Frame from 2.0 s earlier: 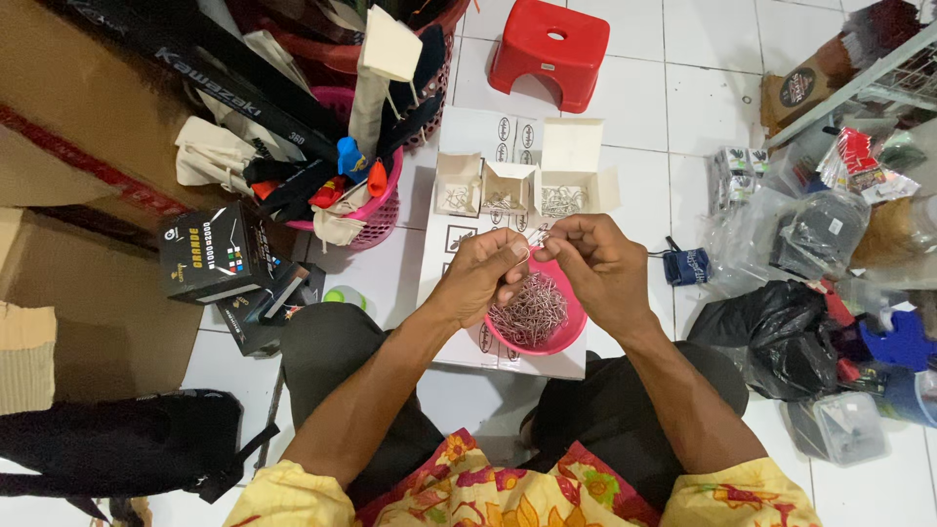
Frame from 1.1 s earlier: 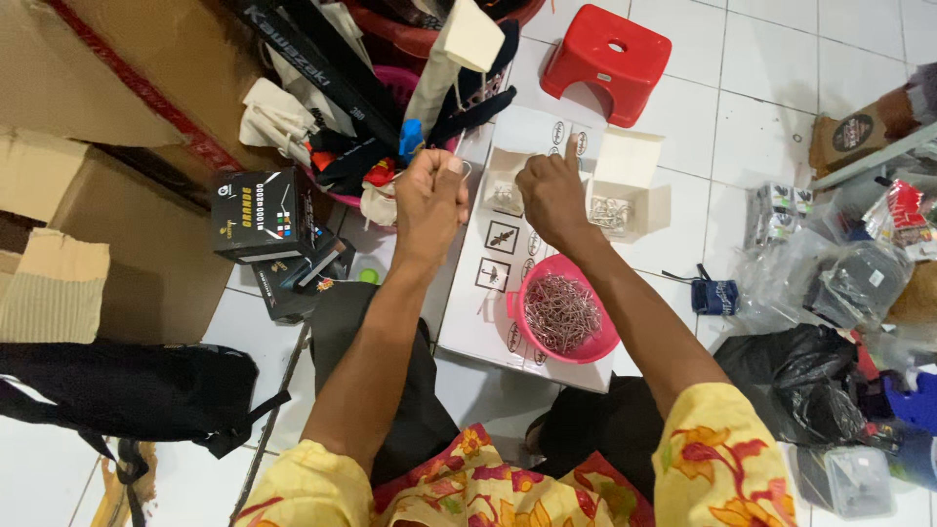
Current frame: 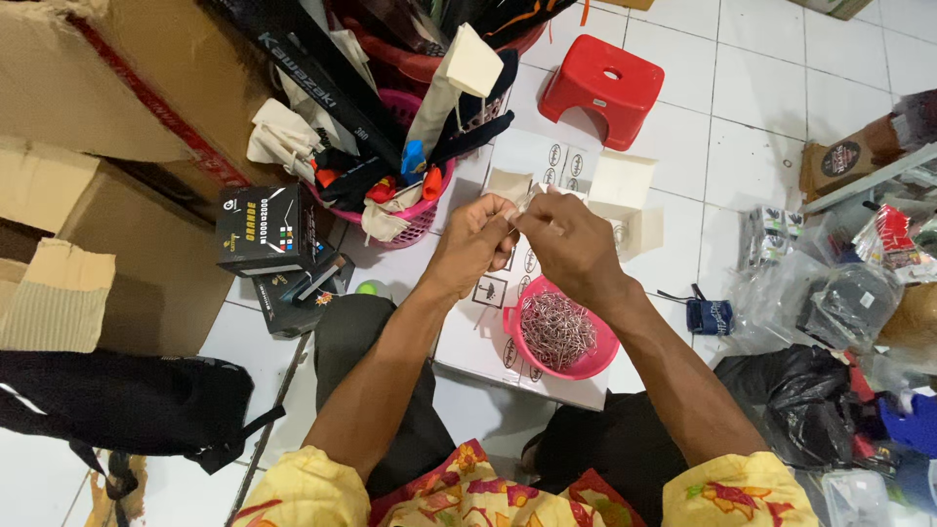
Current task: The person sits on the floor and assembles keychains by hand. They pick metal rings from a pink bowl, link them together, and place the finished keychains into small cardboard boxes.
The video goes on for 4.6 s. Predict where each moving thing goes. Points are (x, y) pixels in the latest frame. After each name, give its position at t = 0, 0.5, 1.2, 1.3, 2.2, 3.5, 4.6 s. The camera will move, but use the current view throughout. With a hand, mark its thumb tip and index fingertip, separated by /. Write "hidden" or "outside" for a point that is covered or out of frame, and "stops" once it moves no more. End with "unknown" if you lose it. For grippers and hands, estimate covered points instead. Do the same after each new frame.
bunch of silver metal hooks: (514, 217) (527, 224) (541, 227) (541, 228) (539, 224) hidden hidden
left hand: (513, 214)/(519, 219) (521, 218)/(524, 226) (531, 229)/(533, 239) (532, 230)/(534, 240) (530, 223)/(530, 232) (495, 201)/(498, 205) (476, 186)/(482, 195)
right hand: (524, 216)/(521, 223) (558, 224)/(549, 228) (563, 232)/(563, 222) (565, 228)/(566, 220) (557, 215)/(567, 210) (571, 204)/(571, 190) (562, 317)/(557, 316)

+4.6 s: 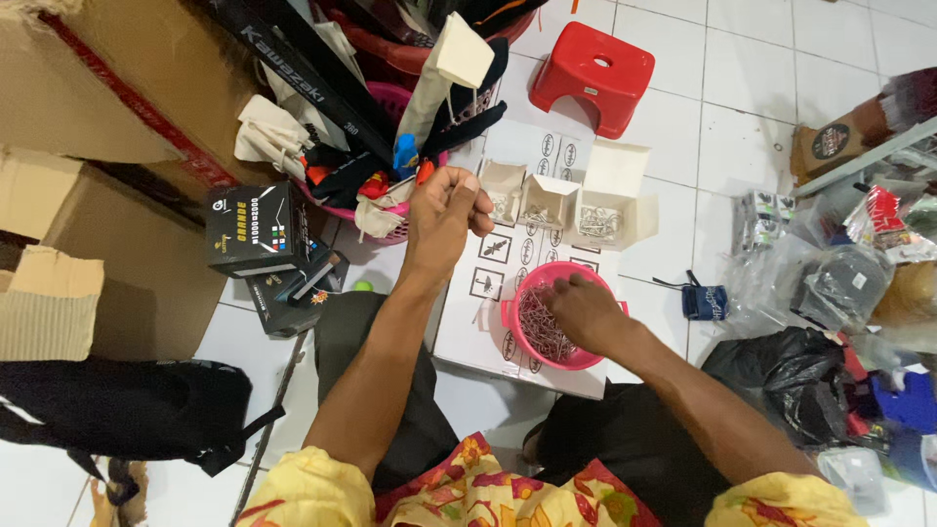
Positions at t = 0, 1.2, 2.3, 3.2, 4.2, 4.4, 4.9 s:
left hand: (472, 179)/(478, 188) (506, 199)/(509, 210) (514, 204)/(517, 214) (519, 209)/(523, 218) (559, 241)/(561, 248) (568, 253)/(570, 260) (575, 265)/(579, 271)
right hand: (561, 308)/(555, 308) (564, 320)/(552, 315) (577, 320)/(565, 307) (579, 319)/(569, 319) (614, 301)/(601, 277) (604, 314)/(590, 298) (604, 300)/(596, 283)

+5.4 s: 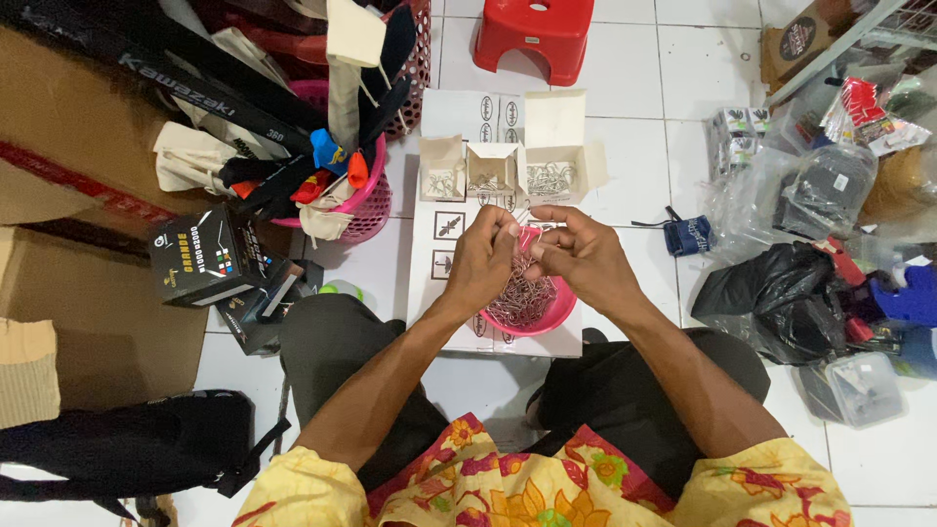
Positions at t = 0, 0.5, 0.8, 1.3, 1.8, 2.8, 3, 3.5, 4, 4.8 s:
bunch of silver metal hooks: (527, 231) (521, 229) (517, 229) (508, 229) (501, 221) (470, 211) (462, 206) (491, 227) (493, 215) (476, 205)
left hand: (510, 224)/(515, 232) (512, 223)/(513, 229) (509, 222)/(515, 227) (496, 215)/(499, 220) (488, 214)/(495, 213) (473, 202)/(477, 203) (475, 200)/(480, 202) (482, 204)/(491, 205) (479, 199)/(486, 203) (474, 200)/(480, 209)
right hand: (534, 251)/(533, 216) (533, 243)/(532, 237) (528, 239)/(529, 234) (520, 236)/(518, 233) (536, 226)/(538, 226) (554, 187)/(557, 181) (530, 155)/(527, 153) (509, 205)/(505, 202) (517, 196)/(520, 184) (585, 167)/(579, 157)

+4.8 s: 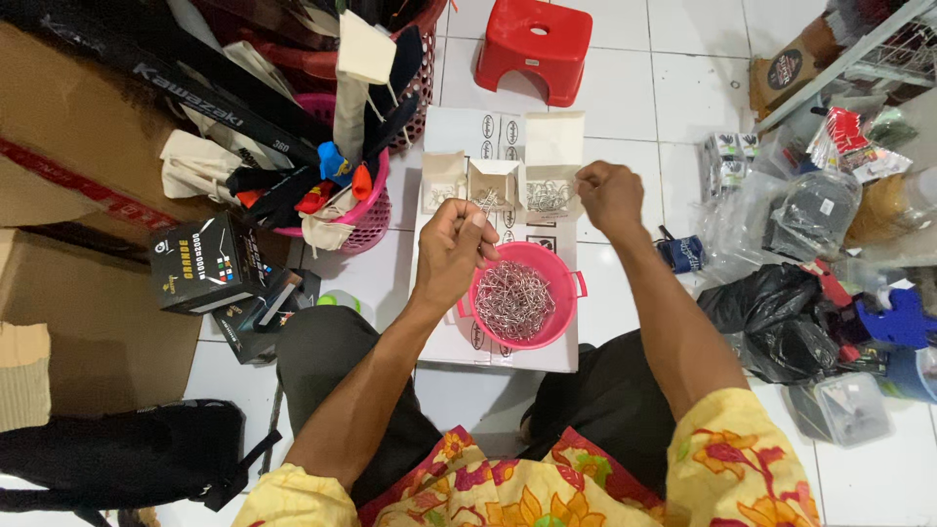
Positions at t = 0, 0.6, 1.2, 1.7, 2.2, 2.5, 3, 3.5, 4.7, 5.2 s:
bunch of silver metal hooks: (480, 220) (474, 210) (469, 203) (478, 204) (497, 229) (518, 240) (526, 244) (517, 262) (503, 249) (495, 250)
left hand: (478, 215)/(483, 223) (471, 211)/(476, 218) (464, 208)/(471, 216) (472, 211)/(479, 219) (491, 226)/(496, 232) (510, 240)/(514, 246) (519, 247)/(524, 255) (509, 232)/(514, 240) (495, 223)/(501, 231) (505, 225)/(509, 235)
right hand: (583, 186)/(578, 176) (548, 234)/(539, 230) (524, 298)/(521, 299) (541, 299)/(525, 298) (544, 258)/(537, 260) (547, 253)/(541, 259) (540, 250)/(538, 254) (530, 262)/(527, 244) (525, 253)/(524, 250) (530, 246)/(527, 242)

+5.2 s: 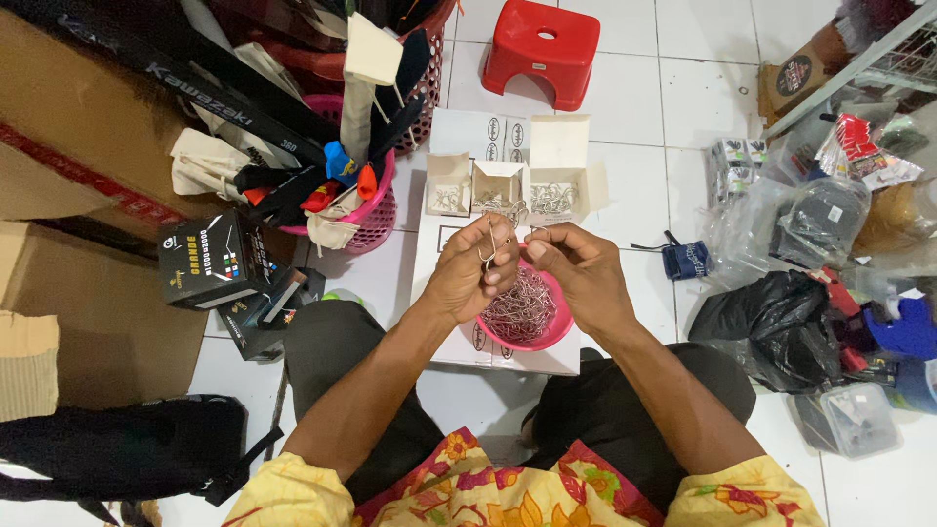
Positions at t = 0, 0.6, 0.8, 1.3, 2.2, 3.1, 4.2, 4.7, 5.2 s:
bunch of silver metal hooks: (495, 249) (496, 252) (497, 254) (497, 257) (496, 266) (518, 269) (514, 281) (498, 299) (511, 294)
silver metal hook: hidden hidden hidden hidden hidden hidden (548, 257) (563, 241) (553, 260)
left hand: (506, 224)/(509, 234) (510, 231)/(514, 238) (509, 230)/(516, 238) (512, 234)/(520, 241) (513, 240)/(521, 248) (522, 249)/(527, 256) (526, 260)/(526, 273) (528, 266)/(525, 278) (535, 267)/(533, 277)
right hand: (530, 245)/(527, 242) (526, 252)/(528, 246) (524, 256)/(527, 250) (526, 254)/(529, 249) (528, 258)/(535, 255) (529, 275)/(532, 271) (535, 285)/(536, 254) (582, 238)/(587, 230) (567, 255)/(563, 248)

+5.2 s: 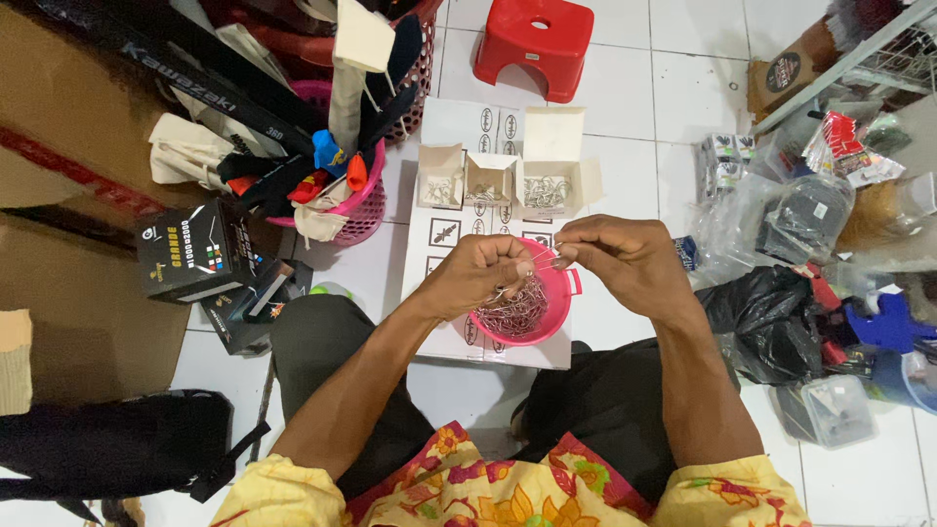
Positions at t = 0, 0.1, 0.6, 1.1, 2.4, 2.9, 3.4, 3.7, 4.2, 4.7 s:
bunch of silver metal hooks: (507, 290) (507, 290) (506, 281) (427, 228) (452, 214) (456, 222) (467, 231) (469, 227) (476, 239) (512, 239)
left hand: (532, 263)/(530, 273) (529, 261)/(527, 271) (519, 262)/(516, 273) (430, 204)/(432, 207) (449, 198)/(454, 202) (466, 204)/(469, 209) (471, 209)/(476, 215) (466, 208)/(473, 214) (478, 214)/(482, 219) (508, 225)/(511, 232)
right hand: (565, 251)/(561, 244) (570, 249)/(561, 244) (554, 249)/(539, 247) (519, 198)/(517, 193) (462, 241)/(458, 238) (484, 214)/(471, 200) (475, 239)/(470, 237) (472, 232)/(466, 232) (484, 245)/(479, 242) (519, 236)/(518, 236)

